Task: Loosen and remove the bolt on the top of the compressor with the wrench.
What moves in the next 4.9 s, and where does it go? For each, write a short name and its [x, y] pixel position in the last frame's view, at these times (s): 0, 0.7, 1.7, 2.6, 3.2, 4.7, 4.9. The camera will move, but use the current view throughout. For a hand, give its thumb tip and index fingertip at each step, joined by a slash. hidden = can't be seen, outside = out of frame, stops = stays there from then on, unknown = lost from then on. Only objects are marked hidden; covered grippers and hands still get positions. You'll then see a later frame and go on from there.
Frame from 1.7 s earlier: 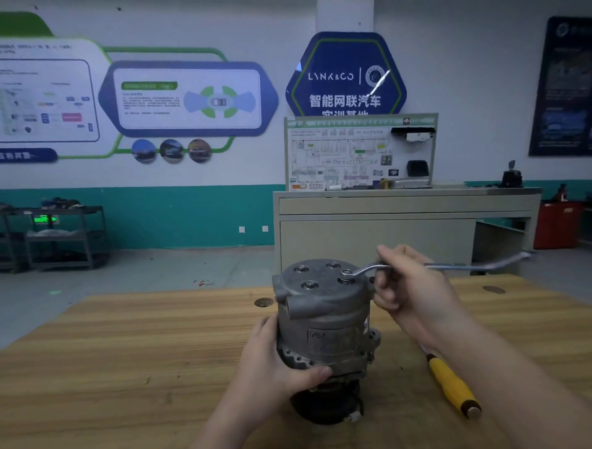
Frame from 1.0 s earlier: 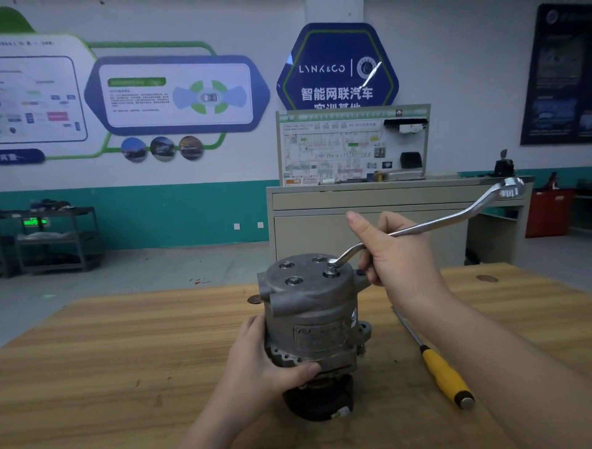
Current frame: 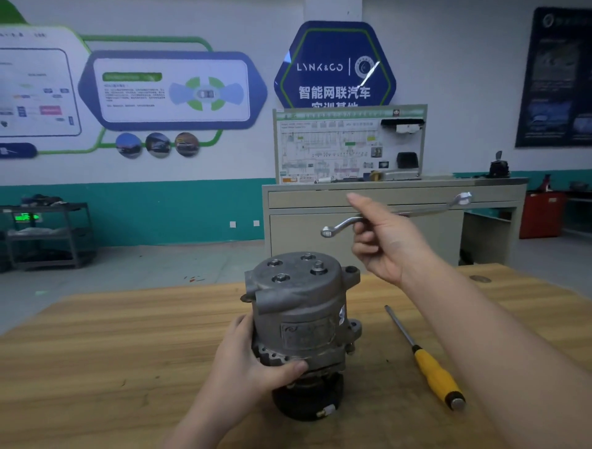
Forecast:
silver offset ring wrench: [398, 216] [377, 313] [294, 234] [329, 232] [433, 271] [275, 298] [437, 264]
steel flange bolt: [318, 268] hidden [328, 270] [326, 271] [325, 269] hidden [333, 269]
right hand: [344, 198]/[362, 212] [317, 257]/[343, 286] [289, 240]/[303, 248] [314, 232]/[321, 243] [372, 230]/[351, 260] [247, 287]/[286, 288] [373, 238]/[353, 253]

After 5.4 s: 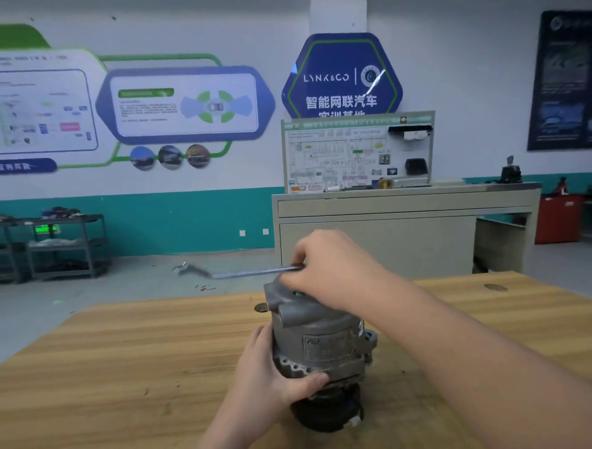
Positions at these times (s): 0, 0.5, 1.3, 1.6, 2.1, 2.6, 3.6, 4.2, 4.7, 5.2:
silver offset ring wrench: [254, 272] [433, 261] [382, 240] [372, 234] [435, 216] [397, 239] [383, 240] [387, 249] [383, 255] [431, 217]
gray metal compressor: [319, 344] [331, 341] [333, 343] [330, 337] [333, 342] [340, 342] [326, 344] stops
steel flange bolt: [352, 280] [355, 278] [364, 270] [356, 265] hidden hidden [360, 270] [267, 232] [155, 388] [188, 400]
left hand: [329, 383]/[299, 318] [291, 308]/[264, 260] [355, 276]/[352, 270] [351, 276]/[345, 271] [359, 268]/[349, 268] [358, 265]/[351, 276] [358, 279]/[348, 272] [244, 225]/[259, 232] [155, 378]/[131, 387] [309, 267]/[321, 273]
right hand: [282, 274]/[294, 274] [373, 252]/[385, 261] [355, 241]/[360, 251] [353, 229]/[358, 236] [376, 216]/[402, 233] [357, 231]/[385, 245] [363, 228]/[368, 239] [357, 235]/[350, 246] [351, 248]/[342, 253] [387, 194]/[382, 233]

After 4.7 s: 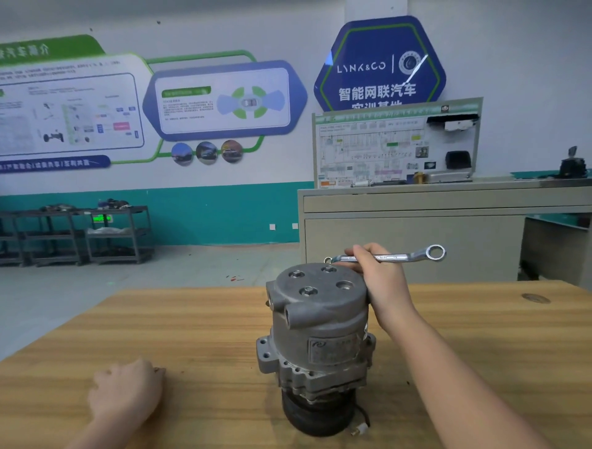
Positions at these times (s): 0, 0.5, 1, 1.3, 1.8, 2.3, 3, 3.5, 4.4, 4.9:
silver offset ring wrench: [387, 257] [425, 221] [419, 243] [398, 306] [414, 314] [399, 257] [423, 236] [376, 318] [445, 264] [416, 301]
steel flange bolt: [159, 372] [92, 436] stops
steel flange bolt: [308, 291] [308, 291] [338, 278] [336, 280] [329, 283] [333, 285] [313, 285] stops
left hand: [161, 363]/[141, 369] [297, 268]/[313, 274] [309, 270]/[316, 258] [319, 270]/[325, 261] [318, 278]/[320, 263] [307, 275]/[311, 256] [323, 366]/[279, 290] [332, 369]/[271, 293] [327, 387]/[287, 297] [329, 377]/[275, 294]
right hand: [353, 249]/[343, 254] [376, 194]/[372, 236] [348, 230]/[375, 260] [352, 257]/[373, 288] [348, 261]/[377, 299] [367, 241]/[374, 257] [386, 217]/[403, 237] [327, 270]/[346, 299] [391, 238]/[412, 267] [347, 261]/[376, 298]

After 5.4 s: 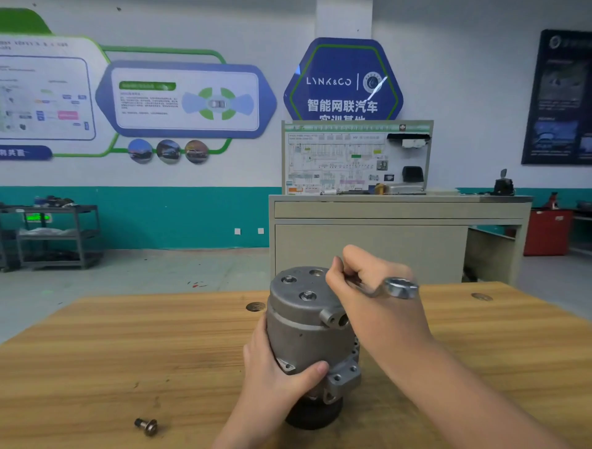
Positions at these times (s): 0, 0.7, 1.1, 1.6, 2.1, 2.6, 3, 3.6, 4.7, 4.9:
silver offset ring wrench: [370, 288] [418, 266] [321, 294] [426, 265] [422, 249] [361, 298] [429, 303] [407, 232] [396, 316] [407, 267]
left hand: [331, 370]/[276, 298] [331, 374]/[278, 307] [333, 372]/[283, 308] [325, 376]/[287, 315] [326, 372]/[283, 313] [328, 372]/[284, 310] [320, 376]/[280, 313] stops
right hand: [334, 268]/[358, 288] [362, 253]/[384, 275] [326, 271]/[328, 283] [355, 265]/[381, 271] [369, 237]/[389, 264] [338, 280]/[346, 296] [354, 275]/[381, 292] [366, 211]/[377, 231] [338, 272]/[362, 302] [362, 263]/[375, 271]

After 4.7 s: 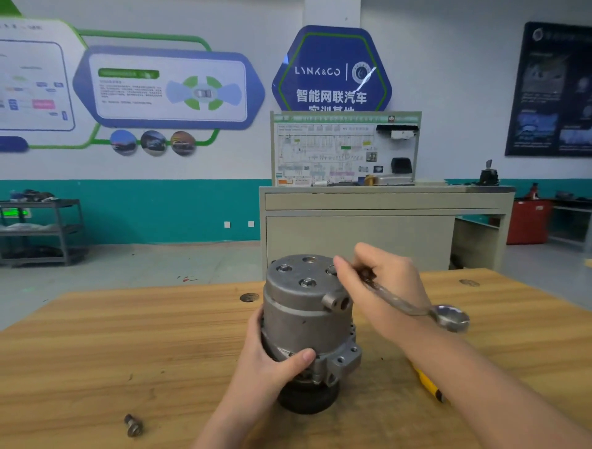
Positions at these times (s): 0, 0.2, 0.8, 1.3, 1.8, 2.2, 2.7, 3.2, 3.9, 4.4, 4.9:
silver offset ring wrench: [393, 299] [403, 251] [418, 247] [416, 254] [424, 246] [413, 293] [416, 230] [404, 245] [414, 236] [398, 266] [415, 251]
left hand: [320, 359]/[278, 301] [317, 358]/[275, 299] [322, 360]/[275, 298] [320, 359]/[277, 300] [318, 357]/[276, 300] [318, 359]/[273, 299] [319, 364]/[278, 301] [336, 355]/[274, 296] [327, 357]/[284, 300] stops
right hand: [335, 258]/[360, 286] [359, 249]/[371, 256] [358, 232]/[381, 257] [351, 249]/[379, 259] [362, 229]/[385, 253] [344, 256]/[368, 278] [380, 209]/[397, 226] [349, 237]/[378, 256] [377, 216]/[394, 232] [345, 239]/[379, 263] [355, 234]/[385, 261]

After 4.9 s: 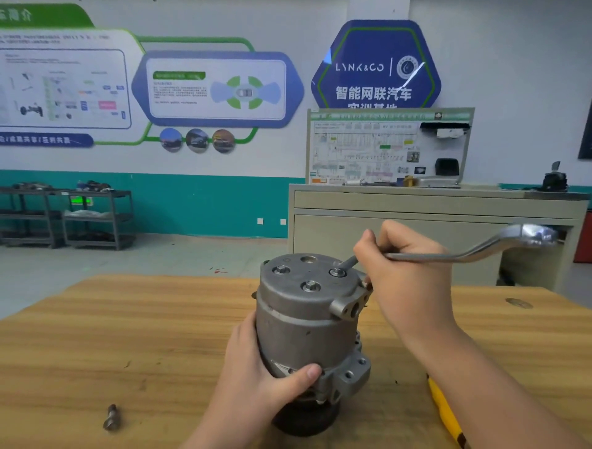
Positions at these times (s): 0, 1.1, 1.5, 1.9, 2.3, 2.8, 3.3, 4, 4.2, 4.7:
silver offset ring wrench: [435, 257] [361, 244] [253, 246] [456, 291] [328, 235] [425, 320] [355, 237] [451, 292] [398, 245] [267, 288]
steel flange bolt: [338, 271] [345, 276] [343, 276] [341, 276] [351, 274] [333, 273] [346, 275] [338, 273] [345, 273] [345, 274]
left hand: [321, 377]/[274, 299] [318, 392]/[285, 302] [316, 378]/[268, 300] [311, 369]/[273, 303] [315, 372]/[271, 300] [309, 379]/[275, 301] [311, 379]/[275, 297] stops
right hand: [362, 233]/[394, 268] [344, 237]/[348, 248] [272, 257]/[286, 263] [380, 271]/[359, 270] [325, 248]/[330, 251] [338, 258]/[341, 298] [341, 238]/[348, 248] [380, 257]/[357, 269] [365, 248]/[360, 259] [255, 275]/[292, 288]

